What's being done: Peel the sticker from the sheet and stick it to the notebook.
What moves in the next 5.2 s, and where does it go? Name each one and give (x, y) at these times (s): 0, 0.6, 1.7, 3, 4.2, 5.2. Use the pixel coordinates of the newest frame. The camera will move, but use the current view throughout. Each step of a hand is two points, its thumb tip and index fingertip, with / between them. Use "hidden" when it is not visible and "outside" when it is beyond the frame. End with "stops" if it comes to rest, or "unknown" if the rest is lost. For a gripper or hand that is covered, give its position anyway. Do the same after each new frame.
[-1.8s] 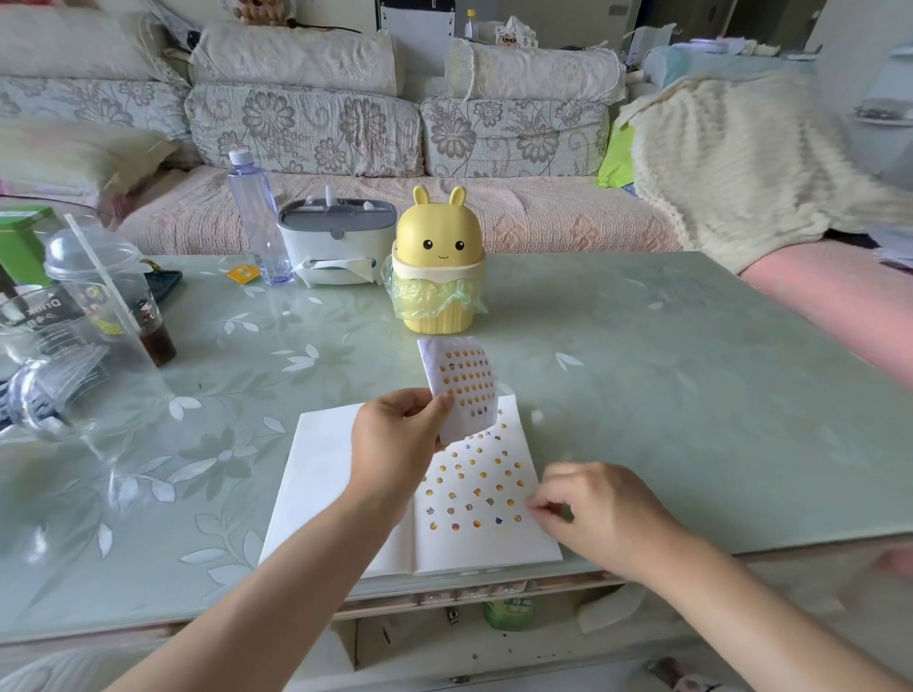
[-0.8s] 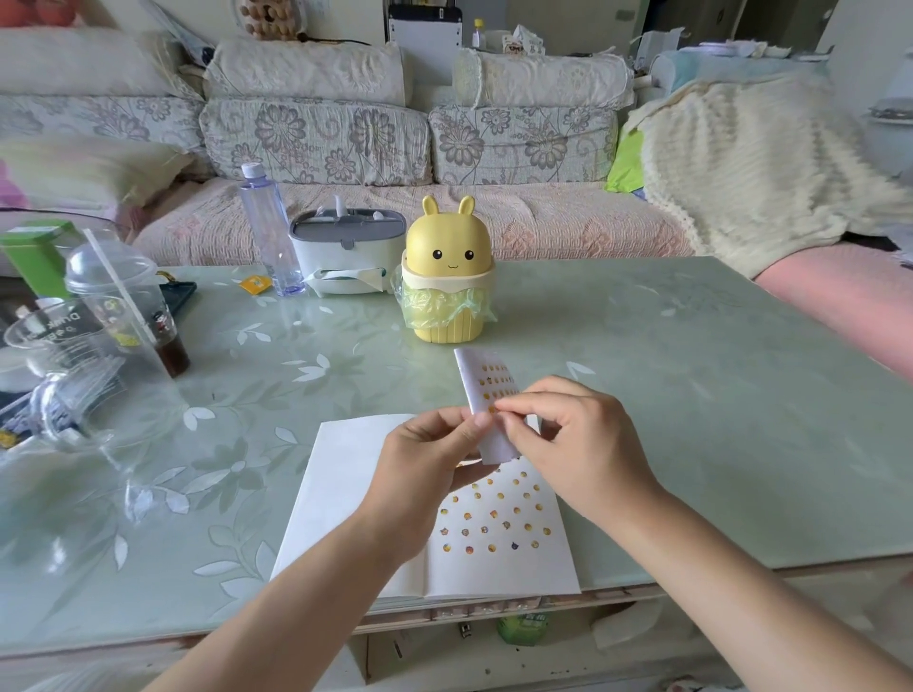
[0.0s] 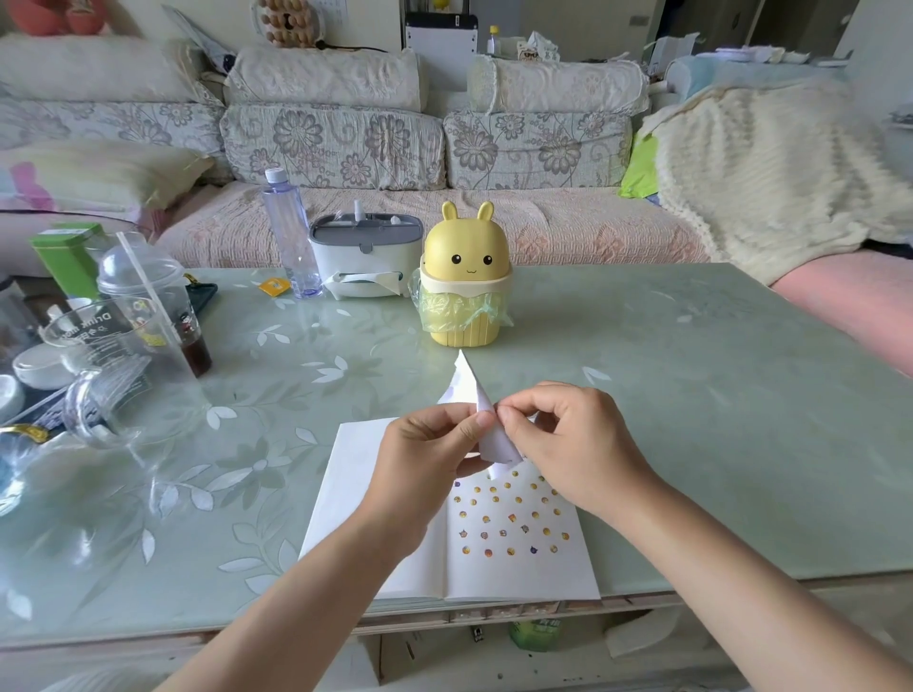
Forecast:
white sheet of emoji stickers: (481, 411) (474, 414) (470, 461) (465, 438) (444, 423) (421, 423)
left hand: (488, 418)/(498, 427) (485, 414)/(496, 428) (452, 451)/(464, 421) (432, 431)/(438, 441) (443, 421)/(441, 420) (395, 426)/(393, 427)
right hand: (503, 411)/(494, 420) (498, 406)/(495, 423) (480, 416)/(459, 394) (462, 401)/(450, 375) (445, 406)/(436, 419) (484, 518)/(487, 525)

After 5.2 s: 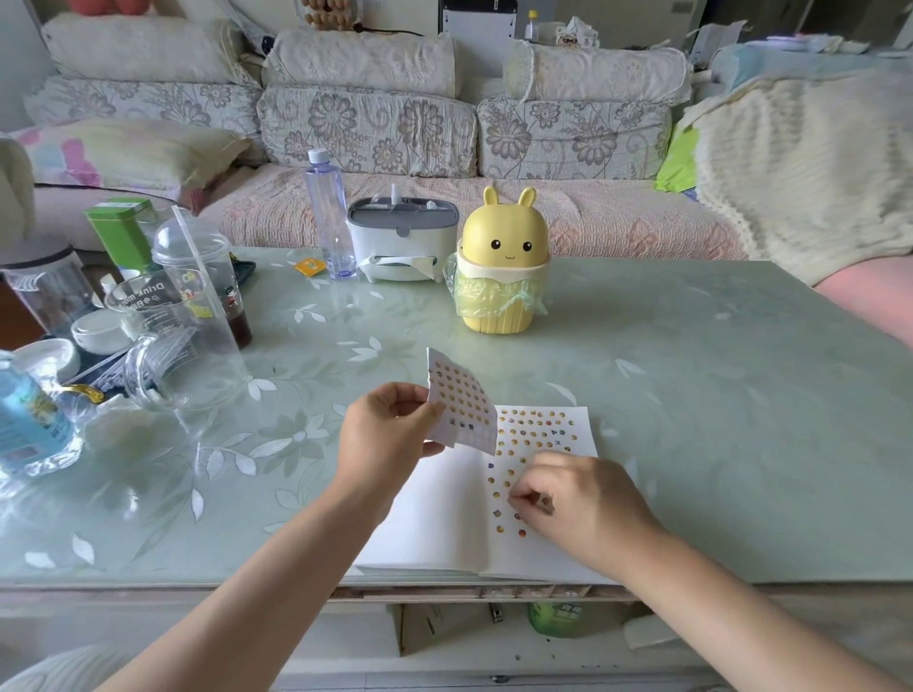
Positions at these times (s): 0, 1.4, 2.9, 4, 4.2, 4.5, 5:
white sheet of emoji stickers: (461, 402) (473, 387) (468, 333) (489, 342) (461, 337) (472, 349) (469, 349)
left hand: (435, 405)/(433, 406) (459, 387)/(470, 383) (465, 367)/(470, 382) (473, 371)/(466, 383) (441, 357)/(439, 371) stops
right hand: (519, 499)/(523, 506) (468, 372)/(462, 374) (474, 376)/(473, 384) (495, 394)/(495, 400) (517, 416)/(517, 423) (525, 463)/(526, 473) (513, 462)/(524, 476)

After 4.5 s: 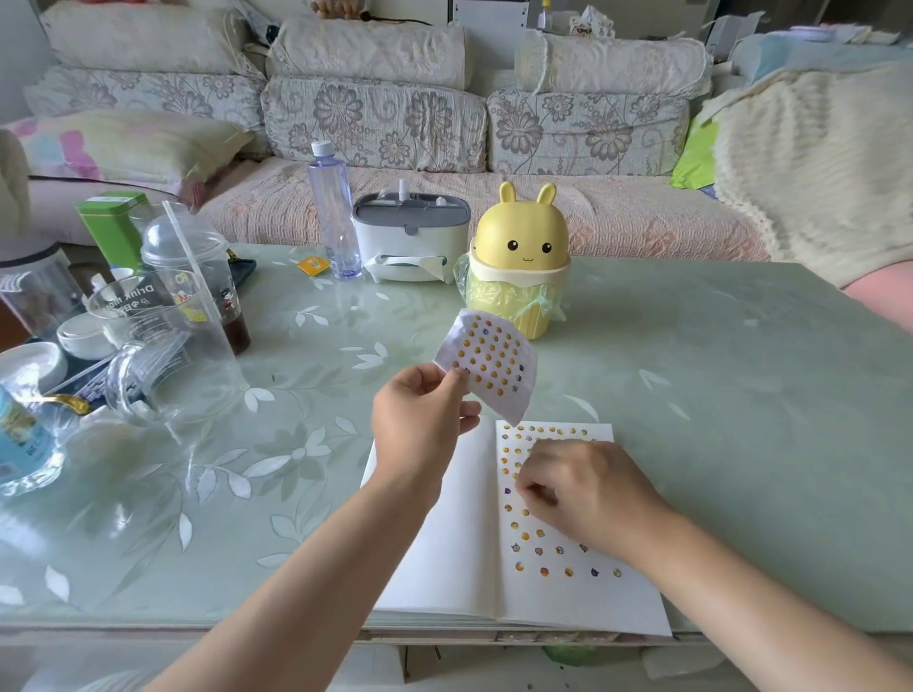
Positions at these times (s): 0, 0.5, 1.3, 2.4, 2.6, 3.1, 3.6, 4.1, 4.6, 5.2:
white sheet of emoji stickers: (489, 364) (486, 363) (520, 372) (519, 374) (536, 419) (533, 454) (509, 408) (509, 423) (518, 427) (502, 419)
left hand: (456, 373)/(461, 388) (452, 370)/(458, 389) (501, 376)/(518, 382) (510, 368)/(504, 371) (522, 382)/(508, 363) (509, 433)/(482, 449) (495, 395)/(522, 403) (500, 402)/(510, 418) (503, 402)/(509, 417) (486, 402)/(488, 423)
right hand: (546, 489)/(548, 502) (533, 489)/(544, 504) (523, 376)/(512, 366) (519, 380)/(507, 362) (527, 380)/(511, 317) (520, 402)/(516, 393) (517, 389)/(514, 387) (528, 390)/(529, 410) (516, 394)/(520, 404) (579, 425)/(585, 440)

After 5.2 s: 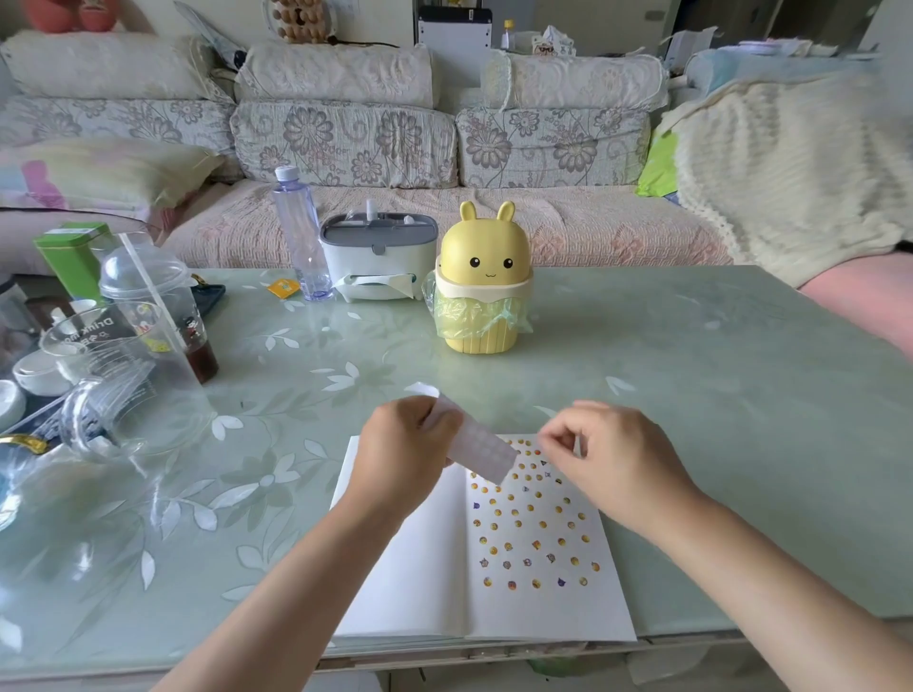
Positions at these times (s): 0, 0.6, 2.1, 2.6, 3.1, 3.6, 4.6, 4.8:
white sheet of emoji stickers: (466, 435) (479, 428) (527, 440) (551, 444) (553, 435) (556, 418) (525, 379) (541, 390)
left hand: (450, 419)/(453, 439) (467, 410)/(468, 432) (507, 411)/(520, 424) (526, 415)/(534, 429) (537, 424)/(546, 435) (529, 421)/(538, 427) (489, 405)/(511, 391) (507, 417)/(528, 400)
right hand: (541, 436)/(548, 451) (559, 520)/(571, 531) (529, 408)/(528, 425) (544, 413)/(544, 426) (568, 419)/(558, 423) (564, 417)/(567, 433) (586, 473)/(588, 477) (559, 392)/(546, 387)

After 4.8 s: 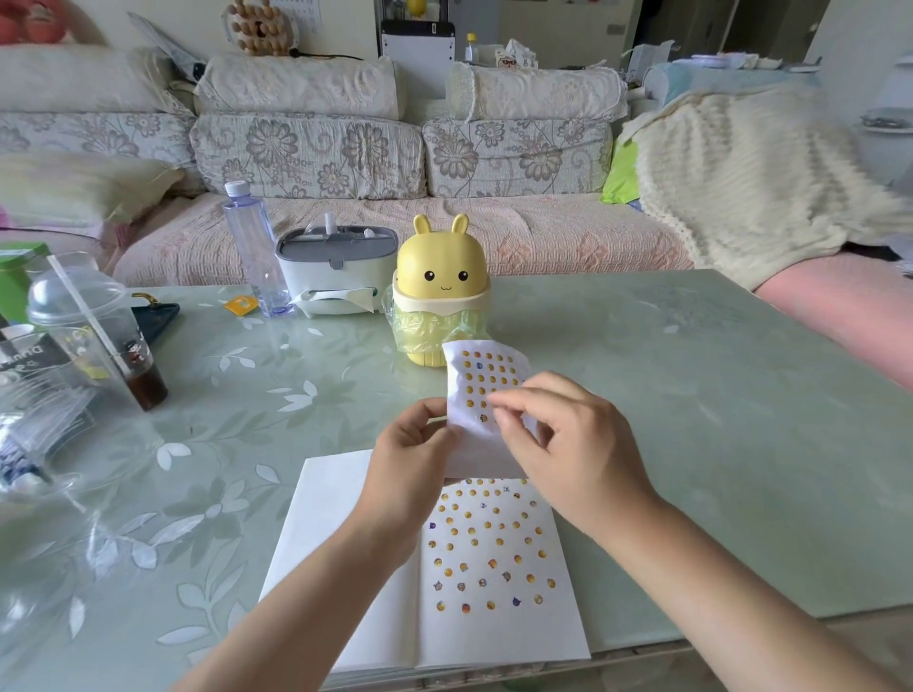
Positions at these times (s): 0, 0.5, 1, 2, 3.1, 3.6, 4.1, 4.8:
white sheet of emoji stickers: (488, 407) (473, 429) (485, 448) (486, 443) (490, 402) (437, 424) (399, 423) (391, 408)
left hand: (457, 434)/(477, 417) (464, 412)/(484, 423) (479, 416)/(491, 425) (476, 432)/(485, 443) (483, 424)/(486, 445) (443, 451)/(432, 485) (405, 444)/(382, 492) (380, 408)/(381, 422)
right hand: (503, 409)/(491, 403) (475, 410)/(468, 405) (490, 414)/(490, 429) (496, 417)/(488, 428) (498, 430)/(489, 447) (448, 469)/(453, 488) (418, 474)/(423, 486) (486, 555)/(493, 569)

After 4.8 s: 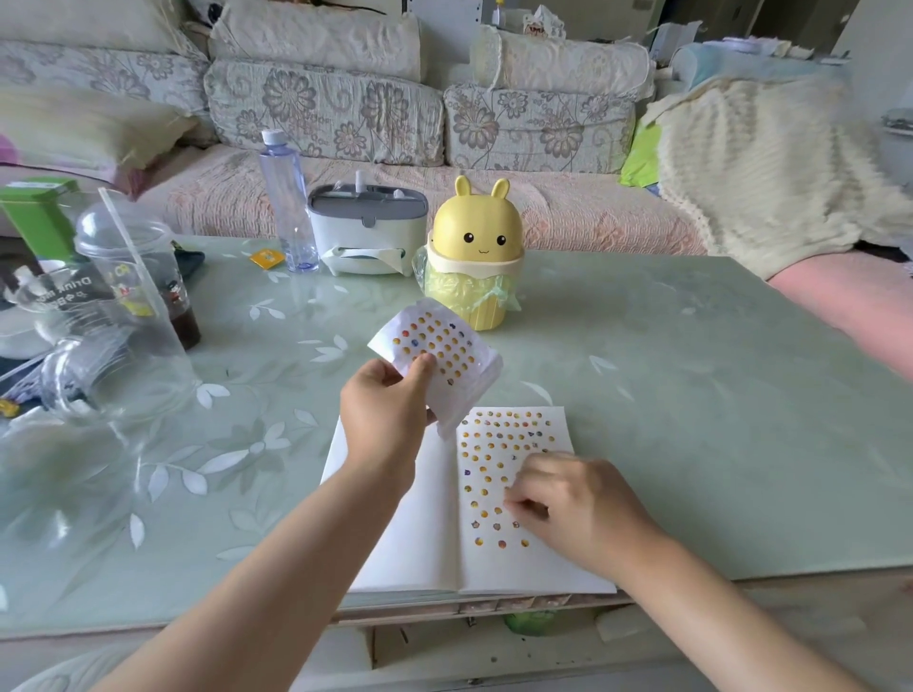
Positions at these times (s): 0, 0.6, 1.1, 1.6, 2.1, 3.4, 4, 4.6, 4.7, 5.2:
white sheet of emoji stickers: (438, 360) (467, 384) (501, 394) (498, 419) (498, 444) (479, 435) (482, 430) (491, 422) (499, 421) (478, 383)
left hand: (428, 359)/(427, 372) (459, 384)/(455, 397) (490, 389)/(496, 416) (480, 391)/(495, 408) (476, 397)/(489, 416) (475, 397)/(480, 406) (472, 388)/(468, 418) (478, 390)/(484, 411) (484, 393)/(489, 416) (457, 363)/(456, 390)
right hand: (520, 501)/(527, 513) (540, 454)/(530, 460) (515, 399)/(509, 394) (505, 395)/(495, 392) (502, 400)/(501, 414) (490, 395)/(486, 407) (486, 398)/(482, 407) (489, 396)/(493, 403) (500, 397)/(501, 410) (548, 440)/(553, 443)

